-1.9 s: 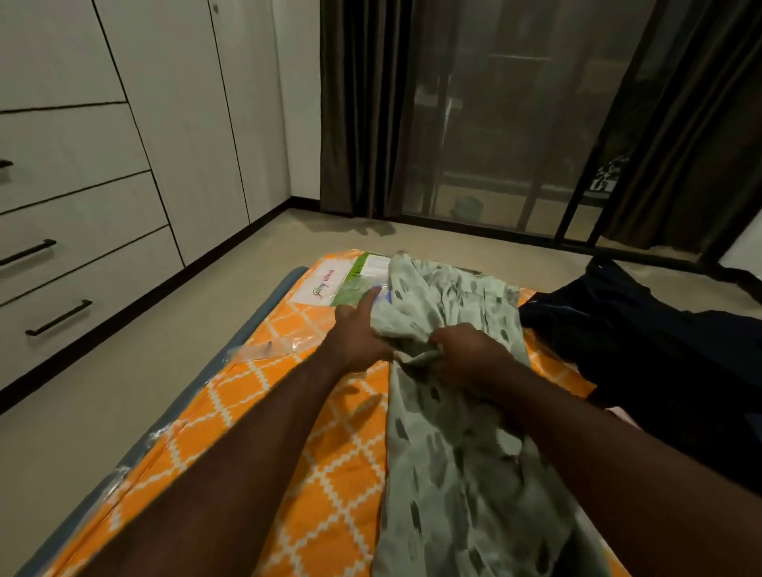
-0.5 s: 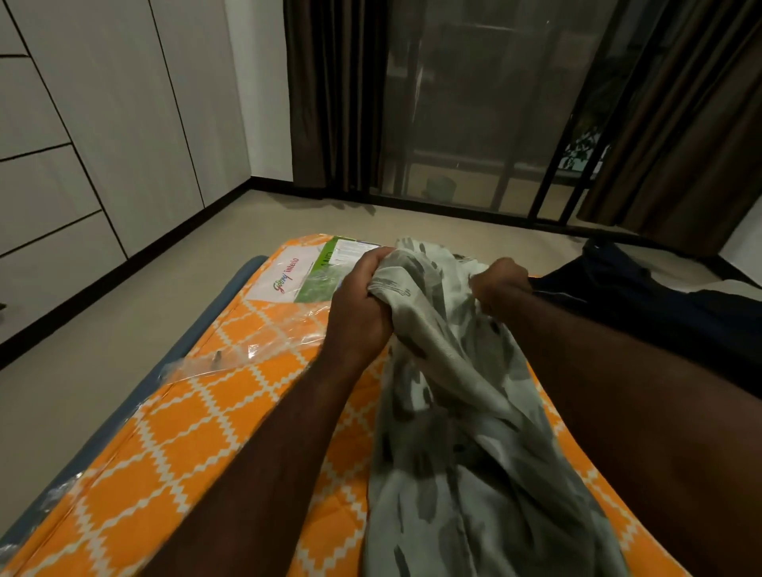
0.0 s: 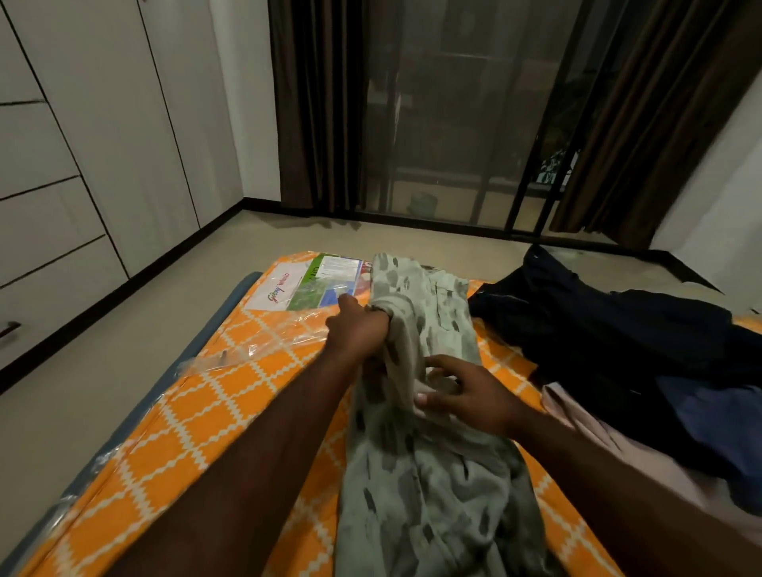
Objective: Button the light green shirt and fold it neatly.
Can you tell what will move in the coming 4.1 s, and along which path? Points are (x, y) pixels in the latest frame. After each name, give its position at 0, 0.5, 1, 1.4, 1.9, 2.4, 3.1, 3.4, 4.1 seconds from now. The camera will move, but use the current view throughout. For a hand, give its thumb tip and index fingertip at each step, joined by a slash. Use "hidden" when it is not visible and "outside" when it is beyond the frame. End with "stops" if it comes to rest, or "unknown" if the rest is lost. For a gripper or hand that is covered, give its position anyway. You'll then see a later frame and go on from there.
light green patterned shirt: (429, 416) (447, 453) (450, 480) (451, 480) (452, 492) (452, 508) (457, 496) (454, 496) (458, 465)
left hand: (388, 305)/(354, 295) (424, 331)/(394, 302) (451, 501)/(441, 493) (449, 446)/(420, 391) (420, 377)/(402, 337) (411, 327)/(405, 282) (455, 318)/(435, 279) (443, 342)/(435, 339) (438, 335)/(427, 278)
right hand: (415, 393)/(417, 366) (485, 413)/(494, 420) (501, 420)/(501, 421) (487, 501)/(506, 502) (514, 489)/(488, 470) (490, 452)/(466, 414) (497, 371)/(493, 389) (485, 398)/(476, 396) (509, 295)/(490, 286)

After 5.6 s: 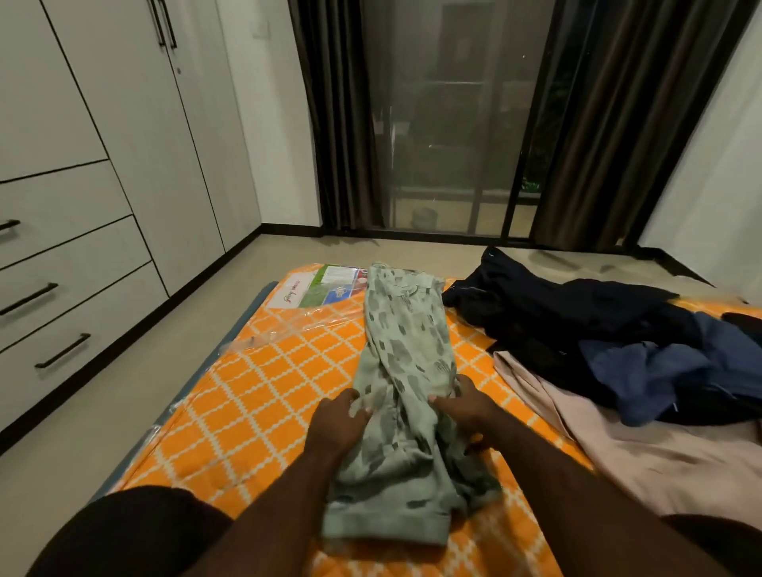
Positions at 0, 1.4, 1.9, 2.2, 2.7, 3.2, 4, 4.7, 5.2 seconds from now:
light green patterned shirt: (405, 404) (410, 416) (408, 364) (412, 359) (411, 366) (410, 358) (410, 372) (411, 386) (412, 387)
left hand: (372, 408)/(361, 397) (367, 370)/(359, 360) (375, 299)/(356, 280) (377, 303)/(370, 275) (389, 285)/(366, 283) (382, 294)/(381, 279) (393, 295)/(389, 276) (381, 314)/(360, 314) (382, 318)/(356, 319)
right hand: (428, 395)/(455, 375) (424, 347)/(433, 344) (402, 289)/(413, 290) (407, 287)/(411, 274) (418, 284)/(426, 286) (415, 291)/(422, 287) (409, 299)/(408, 280) (427, 318)/(442, 314) (420, 327)/(437, 317)

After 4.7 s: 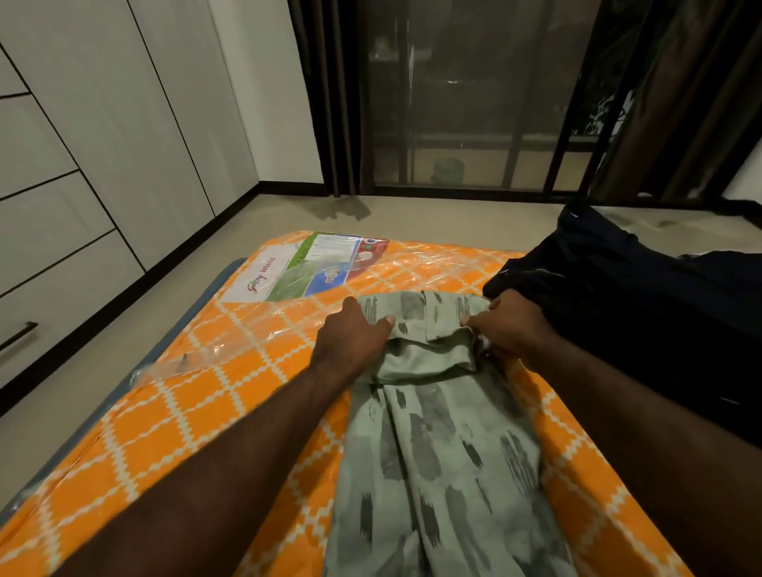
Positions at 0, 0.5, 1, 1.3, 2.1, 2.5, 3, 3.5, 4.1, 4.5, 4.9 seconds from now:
light green patterned shirt: (438, 434) (440, 440) (440, 448) (437, 451) (448, 552) outside outside outside (449, 542) (444, 545) (429, 540)
left hand: (390, 315)/(357, 314) (392, 325)/(352, 323) (372, 353)/(366, 347) (377, 372)/(375, 365) (324, 374)/(341, 353) (405, 434)/(367, 382) (383, 481)/(356, 472) (368, 489)/(372, 468) (390, 488)/(379, 447) (359, 465)/(360, 461) (276, 481)/(339, 507)
right hand: (464, 320)/(489, 314) (456, 342)/(483, 323) (459, 347)/(463, 344) (458, 368)/(460, 359) (537, 399)/(496, 384) (428, 438)/(428, 395) (499, 487)/(496, 471) (504, 491)/(482, 468) (509, 483)/(483, 437) (521, 495)/(517, 488) (540, 474)/(489, 477)

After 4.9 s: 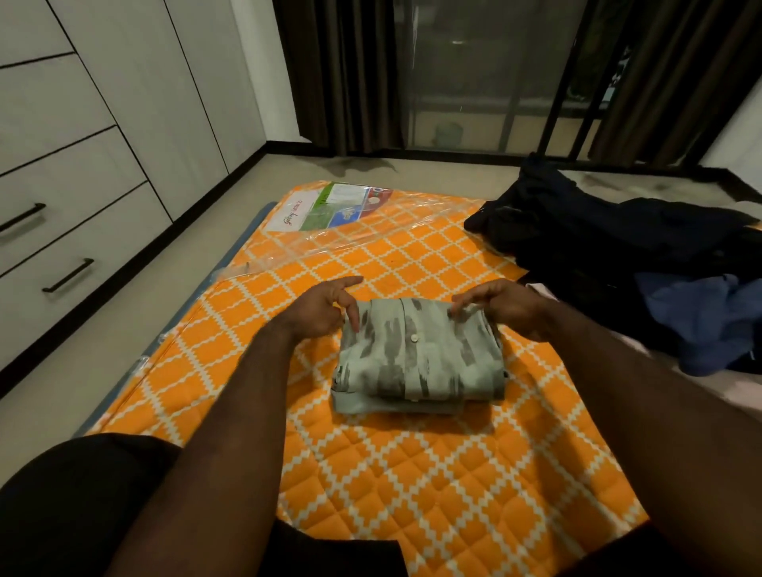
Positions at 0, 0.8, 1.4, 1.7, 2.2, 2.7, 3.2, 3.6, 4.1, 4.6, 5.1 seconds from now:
light green patterned shirt: (417, 355) (417, 364) (417, 372) (417, 313) (404, 307) (408, 307) (406, 304) (409, 317) (410, 315) (380, 304) (247, 278)
left hand: (325, 322)/(366, 325) (404, 317)/(375, 305) (386, 354)/(377, 340) (377, 299)/(380, 275) (366, 332)/(368, 328) (370, 277)/(352, 290) (379, 260)/(377, 269) (377, 297)/(375, 298) (378, 253)/(353, 284) (343, 265)/(334, 274) (215, 241)/(210, 263)
right hand: (484, 318)/(453, 317) (402, 327)/(401, 301) (467, 360)/(452, 351) (462, 313)/(452, 288) (439, 352)/(436, 334) (457, 290)/(465, 299) (449, 281)/(445, 281) (459, 309)/(464, 316) (446, 261)/(464, 298) (423, 265)/(430, 272) (284, 241)/(304, 246)

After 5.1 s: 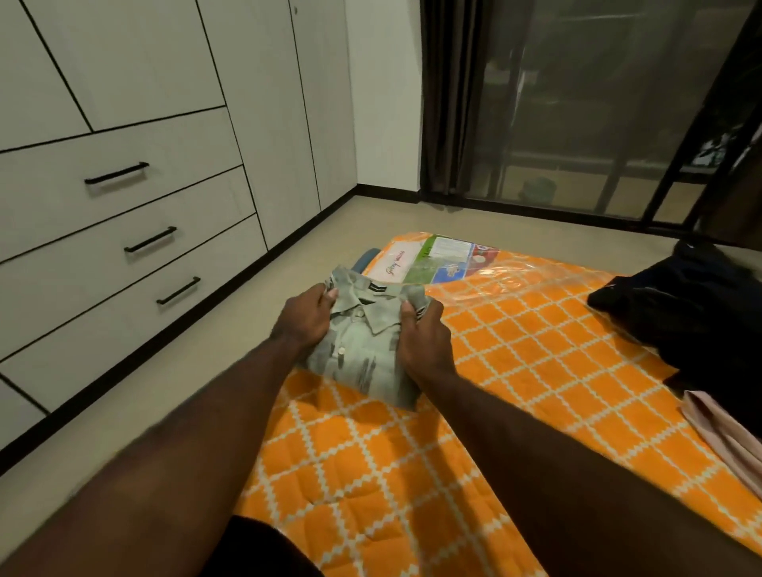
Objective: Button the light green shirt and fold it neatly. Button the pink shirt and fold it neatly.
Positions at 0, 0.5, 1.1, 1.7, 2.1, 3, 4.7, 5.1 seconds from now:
light green patterned shirt: (364, 335) (377, 279) (384, 286) (389, 303) stops
pink shirt: (729, 434) (729, 434) (729, 434) (729, 434) (729, 434) outside hidden hidden
left hand: (332, 288)/(323, 310) (350, 244)/(347, 253) (356, 261)/(329, 261) (547, 386)/(503, 382) (707, 563)/(645, 514) (681, 558)/(628, 502) unknown
right hand: (406, 301)/(421, 306) (413, 250)/(427, 261) (414, 264)/(434, 276) (536, 414)/(554, 387) (695, 533)/(743, 499) outside unknown

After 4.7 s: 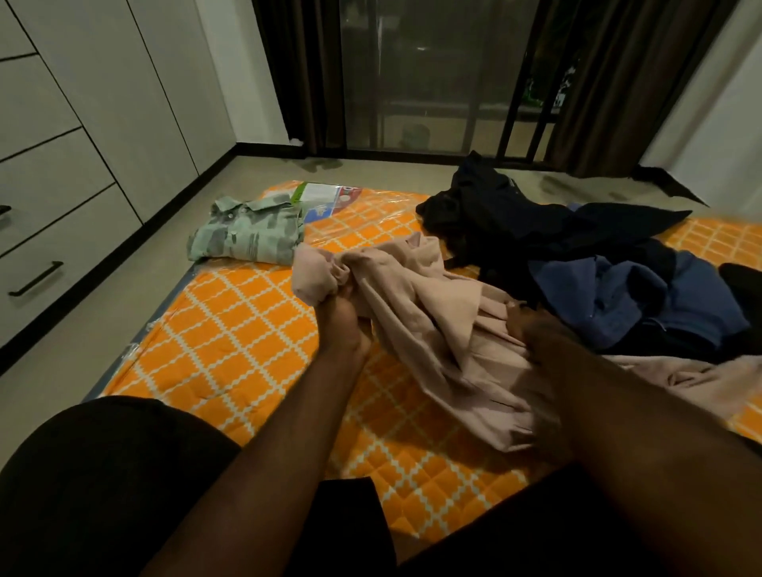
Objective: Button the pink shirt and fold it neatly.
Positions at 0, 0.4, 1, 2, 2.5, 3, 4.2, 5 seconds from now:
pink shirt: hidden hidden (410, 348) (385, 331) (396, 320) (388, 276) (386, 305) (383, 308)

